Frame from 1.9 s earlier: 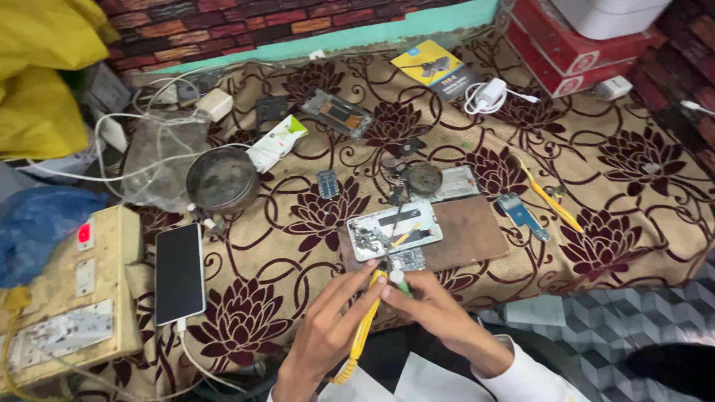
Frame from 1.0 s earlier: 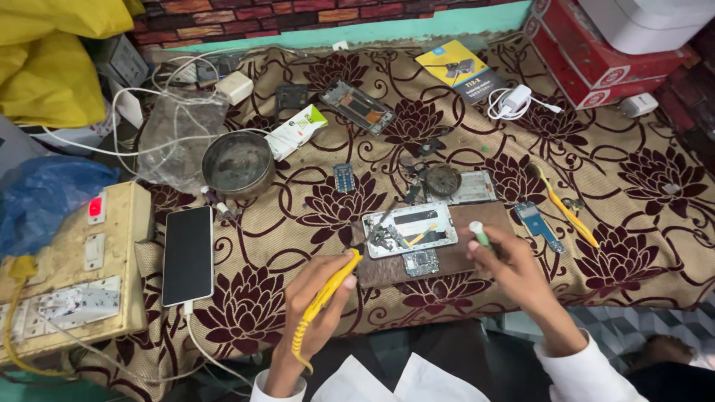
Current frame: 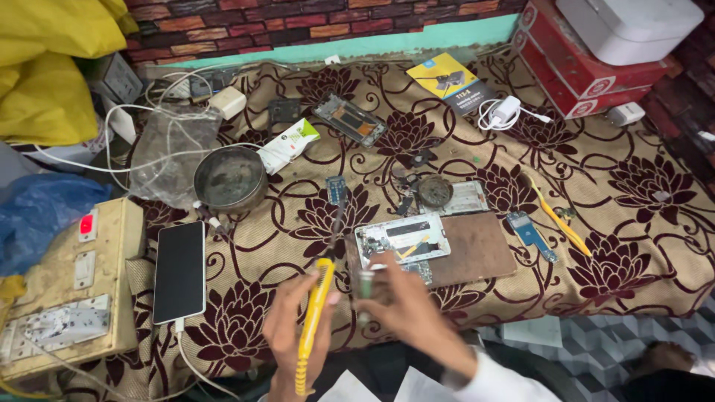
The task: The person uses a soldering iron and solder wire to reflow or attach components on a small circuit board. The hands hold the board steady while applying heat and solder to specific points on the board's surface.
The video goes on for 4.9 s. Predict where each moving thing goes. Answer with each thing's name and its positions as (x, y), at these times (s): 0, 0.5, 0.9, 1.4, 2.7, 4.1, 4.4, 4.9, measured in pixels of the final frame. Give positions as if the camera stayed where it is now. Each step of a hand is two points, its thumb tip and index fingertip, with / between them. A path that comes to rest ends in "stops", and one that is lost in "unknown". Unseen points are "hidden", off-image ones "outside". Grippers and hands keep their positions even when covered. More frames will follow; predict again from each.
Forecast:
yellow soldering iron: (318, 293) (328, 296) (441, 327) (497, 298) (532, 328) (535, 325) (531, 326) (527, 323)
green screwdriver with white cap: (365, 296) (285, 277) (285, 277) (285, 277) (288, 280) (296, 256) (318, 294) (311, 294)
round metal bowl: (230, 179) (230, 179) (230, 179) (230, 179) (230, 179) (283, 222) (306, 253) (303, 250)
left hand: (334, 292)/(314, 275) (340, 294)/(330, 279) (418, 346)/(434, 315) (325, 312)/(329, 283) (295, 283)/(278, 278) (280, 270)/(287, 250) (306, 305)/(311, 285) (321, 289)/(316, 275)
right hand: (355, 303)/(370, 267) (359, 281)/(367, 254) (412, 273)/(420, 264) (458, 275)/(486, 268) (501, 311)/(503, 313) stops

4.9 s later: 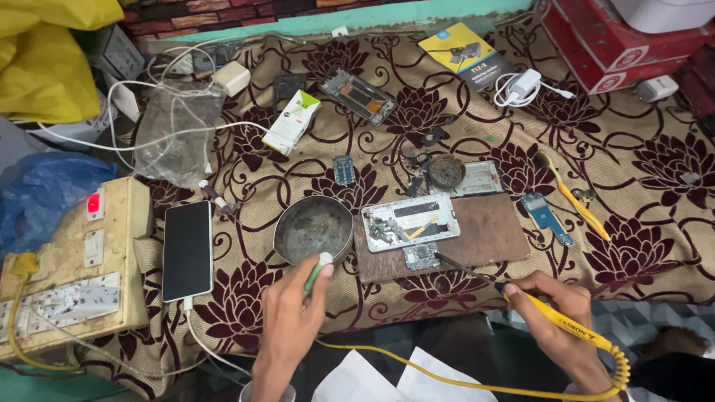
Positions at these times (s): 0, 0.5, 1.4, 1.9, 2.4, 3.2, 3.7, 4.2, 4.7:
yellow soldering iron: (538, 305) (538, 304) (534, 306) (530, 293) (530, 283) (528, 284) (528, 287) (535, 272) (534, 276)
green screwdriver with white cap: (315, 274) (336, 252) (325, 266) (355, 254) (368, 250) (371, 252) (368, 248) stops
left hand: (327, 267)/(322, 254) (341, 262)/(328, 239) (314, 258)/(327, 282) (361, 252)/(374, 259) (387, 259)/(380, 249) (389, 257)/(391, 248) (378, 258)/(387, 244) (382, 256)/(387, 247) (385, 258)/(387, 247)
right hand: (512, 291)/(513, 291) (511, 289)/(512, 290) (507, 291)/(510, 291) (502, 283)/(506, 284) (500, 268)/(513, 281) (500, 273)/(510, 282) (502, 288)/(506, 282) (507, 266)/(514, 280) (509, 278)/(513, 277)

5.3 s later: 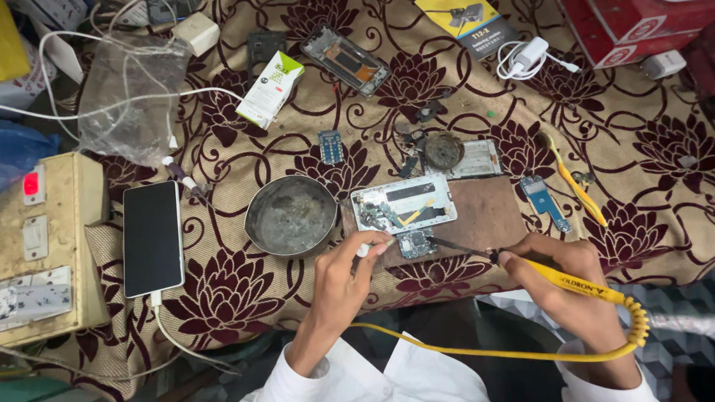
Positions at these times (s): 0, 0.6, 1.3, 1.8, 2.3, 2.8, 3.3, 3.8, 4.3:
yellow soldering iron: (536, 268) (532, 276) (535, 271) (537, 267) (533, 268) (522, 292) (518, 299) (532, 263) (540, 249)
right hand: (509, 262)/(515, 268) (504, 269)/(510, 273) (507, 261)/(514, 269) (510, 262)/(513, 268) (500, 257)/(511, 269) (492, 275)/(500, 282) (491, 279)/(493, 282) (502, 258)/(503, 257) (508, 239)/(512, 257)

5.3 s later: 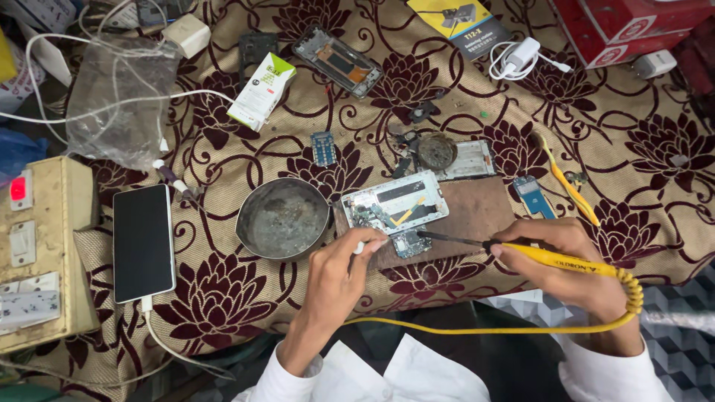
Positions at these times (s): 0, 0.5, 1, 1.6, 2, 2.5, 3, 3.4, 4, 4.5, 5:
right hand: (499, 252)/(497, 251) (511, 230)/(509, 247) (504, 245)/(504, 248) (501, 242)/(503, 248) (500, 257)/(499, 235) (520, 248)/(514, 240) (515, 248)/(516, 252) (508, 258)/(512, 262) (524, 266)/(513, 257) (513, 252)/(517, 256) (519, 264)/(509, 253)

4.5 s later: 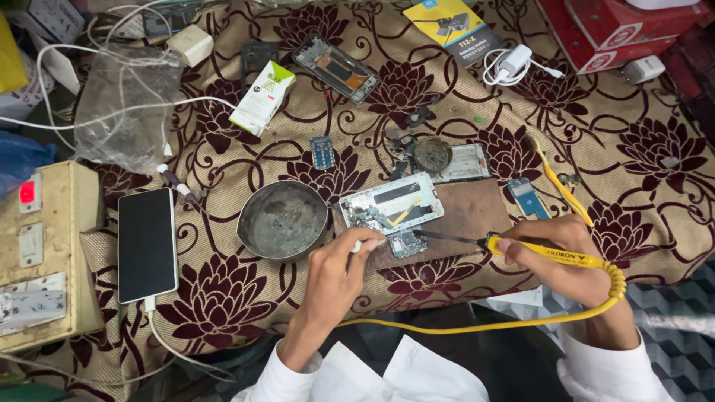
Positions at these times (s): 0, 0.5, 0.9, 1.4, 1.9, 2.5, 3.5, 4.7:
right hand: (504, 249)/(509, 253) (510, 260)/(501, 250) (505, 248)/(505, 253) (507, 247)/(502, 250) (510, 235)/(506, 251) (506, 254)/(500, 251) (502, 250)/(498, 250) (496, 252)/(496, 252)

